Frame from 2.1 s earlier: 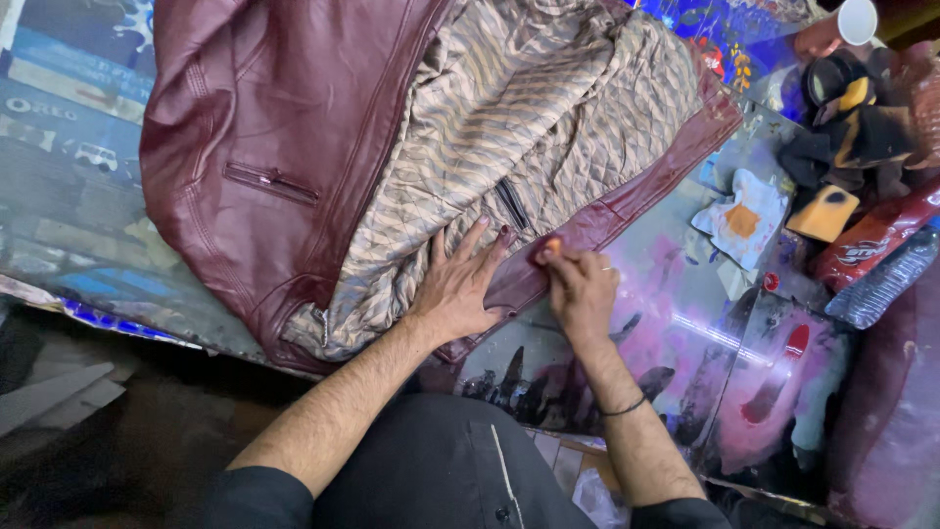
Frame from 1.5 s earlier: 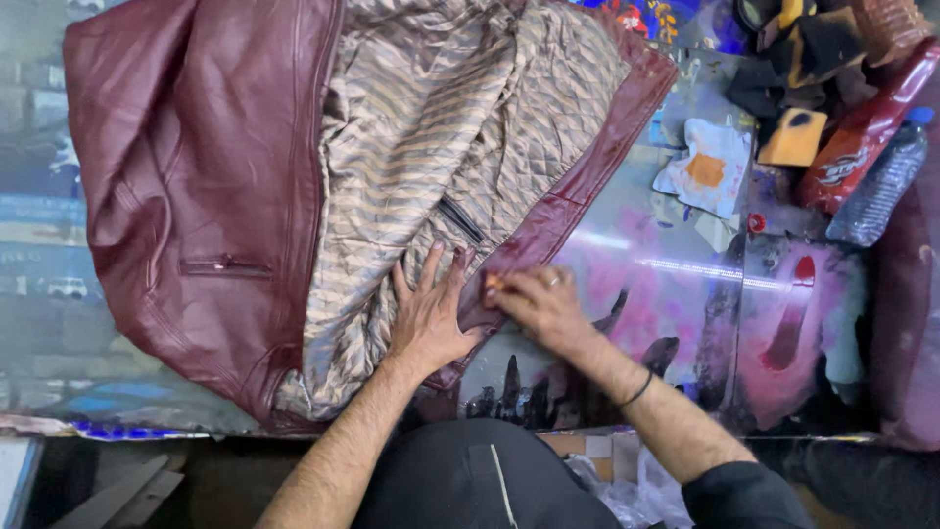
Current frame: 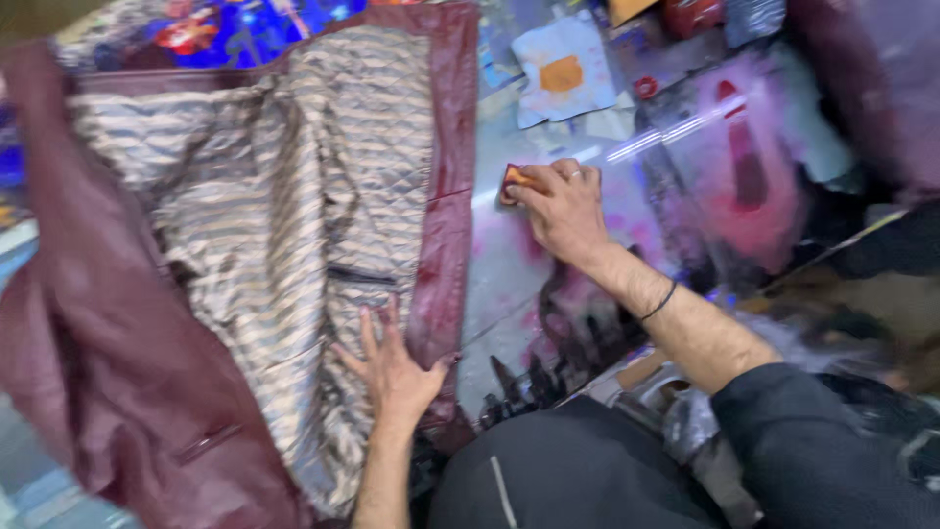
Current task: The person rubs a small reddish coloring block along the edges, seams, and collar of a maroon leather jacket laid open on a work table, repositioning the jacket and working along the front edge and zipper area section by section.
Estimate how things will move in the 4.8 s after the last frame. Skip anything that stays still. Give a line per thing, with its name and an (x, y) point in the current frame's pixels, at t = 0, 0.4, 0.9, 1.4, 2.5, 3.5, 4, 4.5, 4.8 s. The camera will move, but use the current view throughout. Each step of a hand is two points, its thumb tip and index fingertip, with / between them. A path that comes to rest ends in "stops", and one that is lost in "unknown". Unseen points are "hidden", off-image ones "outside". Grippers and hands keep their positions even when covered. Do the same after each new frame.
maroon leather jacket with striped lining: (257, 279) (291, 244) (305, 264) (238, 288) (263, 304) (260, 299) (247, 316) (253, 327) (248, 327)
orange sponge stained with red dye: (515, 182) (747, 154) (781, 168) (736, 214) (468, 379) (430, 357) (447, 354) (444, 343) (446, 365)
left hand: (453, 361)/(387, 298) (444, 356)/(386, 306) (426, 344)/(393, 306) (399, 347)/(381, 307) (360, 373)/(365, 343) (430, 409)/(391, 343) stops
right hand: (527, 203)/(514, 188) (749, 148)/(753, 133) (787, 166)/(786, 155) (756, 204)/(740, 194) (491, 385)/(485, 349) (452, 357)/(430, 351) (469, 369)/(447, 363) (461, 364)/(441, 360) (473, 367)/(454, 362)

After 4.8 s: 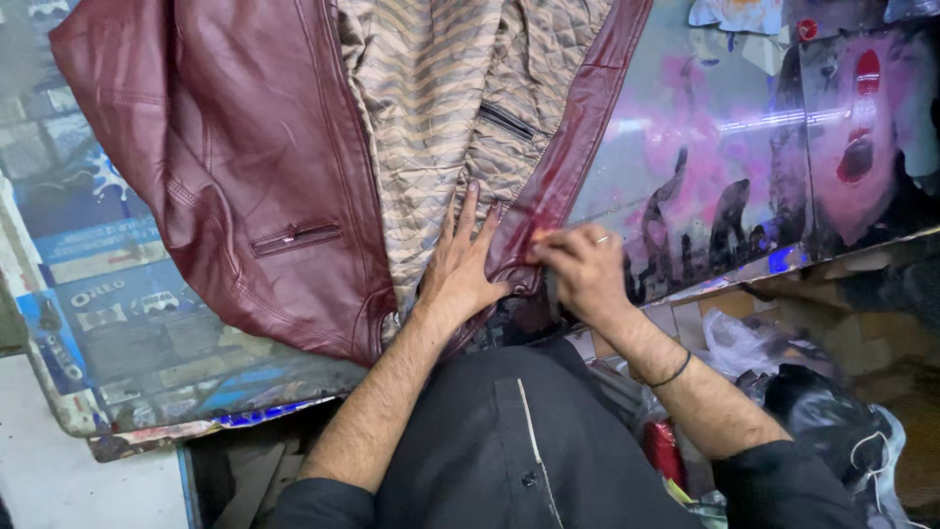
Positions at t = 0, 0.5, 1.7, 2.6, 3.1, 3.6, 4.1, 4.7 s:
maroon leather jacket with striped lining: (352, 140) (357, 128) (375, 137) (380, 140) (384, 141) (387, 153) stops
orange sponge stained with red dye: (539, 242) (600, 177) (564, 141) (531, 193) (515, 232) (520, 240) (519, 215) (524, 226)
left hand: (511, 287)/(494, 209) (511, 226)/(522, 185) (501, 200)/(518, 152) (503, 198)/(519, 158) (500, 194)/(524, 153) (467, 260)/(481, 206) (460, 256)/(474, 200) (456, 252)/(482, 206)
right hand: (565, 251)/(550, 240) (587, 208)/(585, 191) (578, 150)/(575, 138) (534, 213)/(528, 198) (526, 241)/(514, 225) (522, 263)/(515, 248) (514, 246)/(506, 234) (526, 249)/(518, 238)

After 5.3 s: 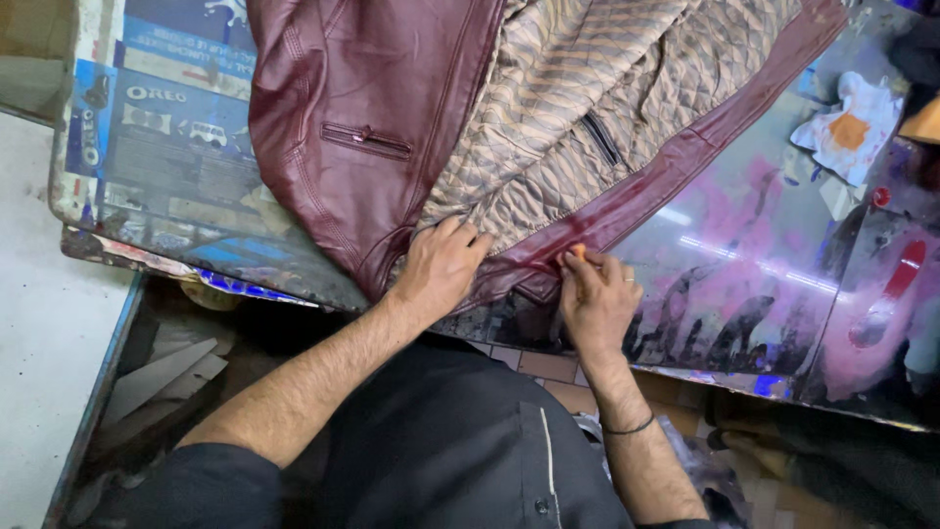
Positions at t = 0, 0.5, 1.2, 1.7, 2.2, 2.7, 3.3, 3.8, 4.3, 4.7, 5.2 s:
maroon leather jacket with striped lining: (485, 118) (472, 121) (474, 124) (474, 124) (473, 124) (469, 104) (464, 82) (461, 89) (471, 68) (467, 66) (484, 56)
orange sponge stained with red dye: (574, 254) (518, 259) (506, 242) (486, 240) (531, 234) (610, 244) (579, 243) (558, 240) (642, 250) (599, 229) (572, 250)
left hand: (471, 258)/(487, 239) (471, 252)/(496, 232) (463, 265)/(476, 244) (458, 269)/(478, 240) (457, 275)/(477, 242) (466, 280)/(476, 257) (475, 240)/(525, 209) (477, 236)/(528, 203) (481, 244)/(535, 195) (537, 188)/(544, 155) (532, 189)/(545, 153)
right hand: (562, 273)/(566, 260) (519, 289)/(518, 267) (510, 281)/(511, 264) (492, 279)/(494, 260) (541, 264)/(542, 251) (604, 271)/(617, 259) (560, 278)/(557, 260) (527, 273)/(527, 255) (608, 271)/(619, 260) (572, 268)/(574, 250) (548, 275)/(540, 256)

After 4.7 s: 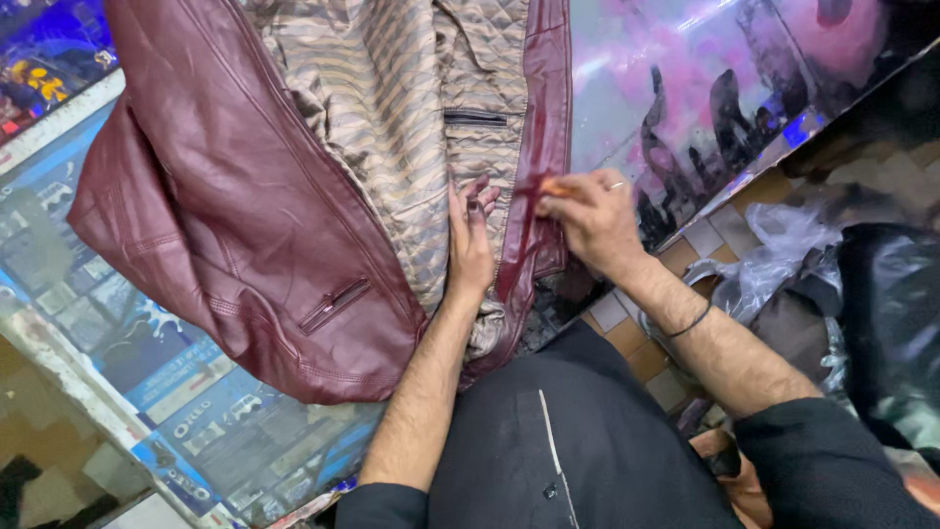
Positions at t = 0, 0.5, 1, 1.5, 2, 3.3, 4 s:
maroon leather jacket with striped lining: (338, 176) (340, 160) (341, 155) (350, 158) (355, 155) (382, 92) (378, 143)
orange sponge stained with red dye: (543, 190) (534, 225) (530, 231) (551, 212) (549, 103) (790, 25) (804, 27)
left hand: (472, 199)/(452, 167) (470, 205)/(451, 167) (475, 205)/(455, 167) (498, 178)/(476, 139) (505, 194)/(478, 160) (553, 232)/(537, 209) (558, 296)/(545, 275)
right hand: (558, 219)/(545, 207) (548, 243)/(526, 237) (559, 244)/(530, 242) (564, 228)/(544, 217) (552, 132)/(540, 115) (765, 56)/(807, 11) (556, 226)/(551, 271)

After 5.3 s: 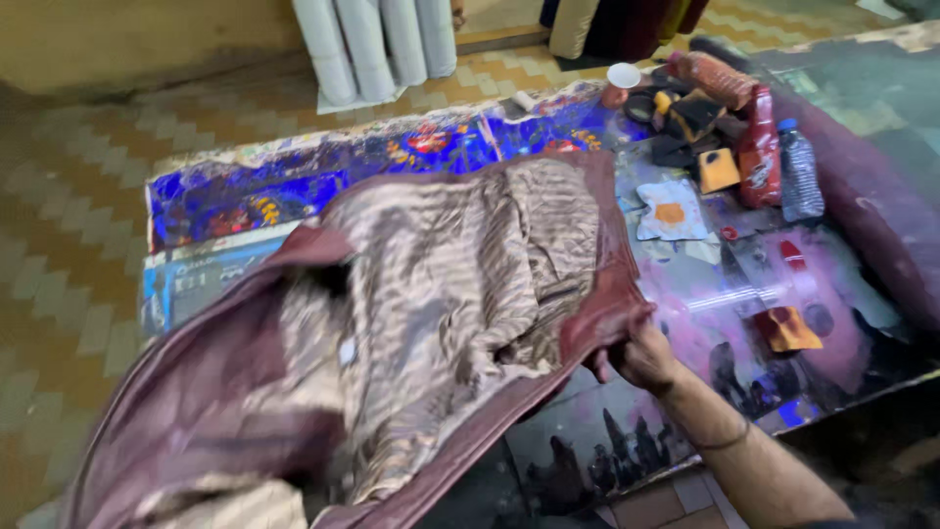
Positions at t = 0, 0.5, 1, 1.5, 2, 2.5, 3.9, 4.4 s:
maroon leather jacket with striped lining: (382, 345) (428, 161) (449, 249) (411, 302) (431, 309) (432, 318) (454, 270) (459, 268)
orange sponge stained with red dye: (786, 331) (786, 331) (786, 331) (786, 331) (786, 331) (786, 331) (821, 311) (809, 302)
right hand: (637, 309)/(593, 353) (456, 74)/(447, 103) (610, 230)/(607, 258) (612, 264)/(622, 267) (627, 279)/(652, 252) (613, 313)/(631, 278) (811, 323)/(816, 310) (803, 307)/(795, 298)

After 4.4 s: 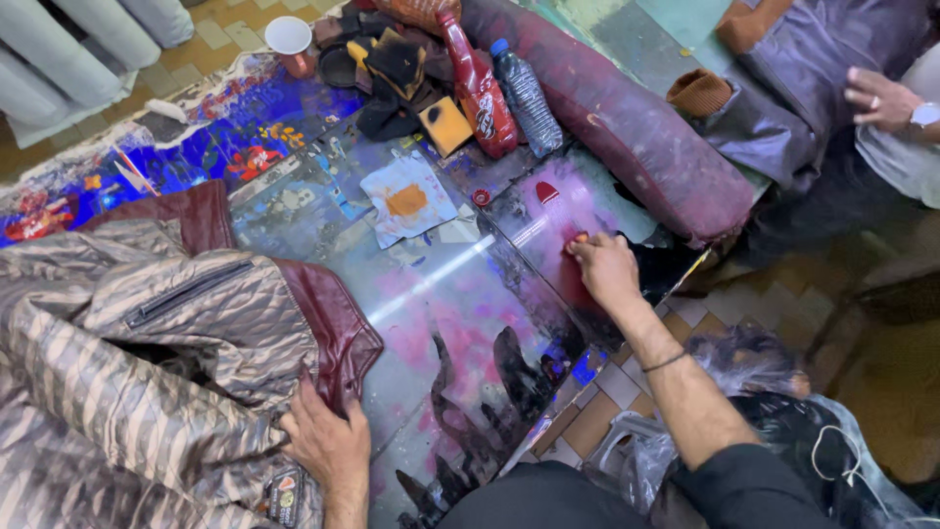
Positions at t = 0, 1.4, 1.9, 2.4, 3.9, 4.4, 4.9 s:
maroon leather jacket with striped lining: (162, 382) hidden hidden hidden (94, 496) (107, 493) (108, 504)
orange sponge stained with red dye: (577, 242) hidden hidden (532, 347) (369, 325) (370, 342) (385, 307)

